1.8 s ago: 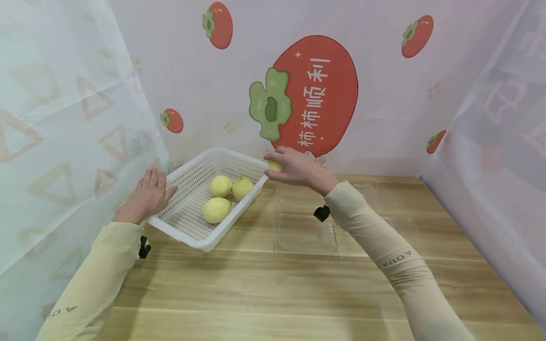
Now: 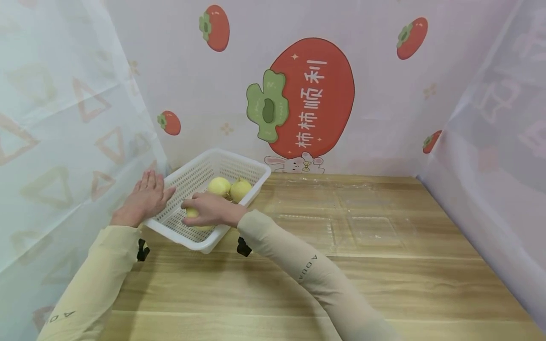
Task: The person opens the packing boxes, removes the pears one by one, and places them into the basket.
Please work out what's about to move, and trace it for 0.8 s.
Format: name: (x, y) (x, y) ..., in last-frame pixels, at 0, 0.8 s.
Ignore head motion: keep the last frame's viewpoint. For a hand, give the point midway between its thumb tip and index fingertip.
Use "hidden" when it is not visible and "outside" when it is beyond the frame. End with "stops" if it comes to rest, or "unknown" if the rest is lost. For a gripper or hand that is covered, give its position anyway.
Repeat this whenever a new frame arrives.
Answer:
yellow pear: (194, 215) (199, 228)

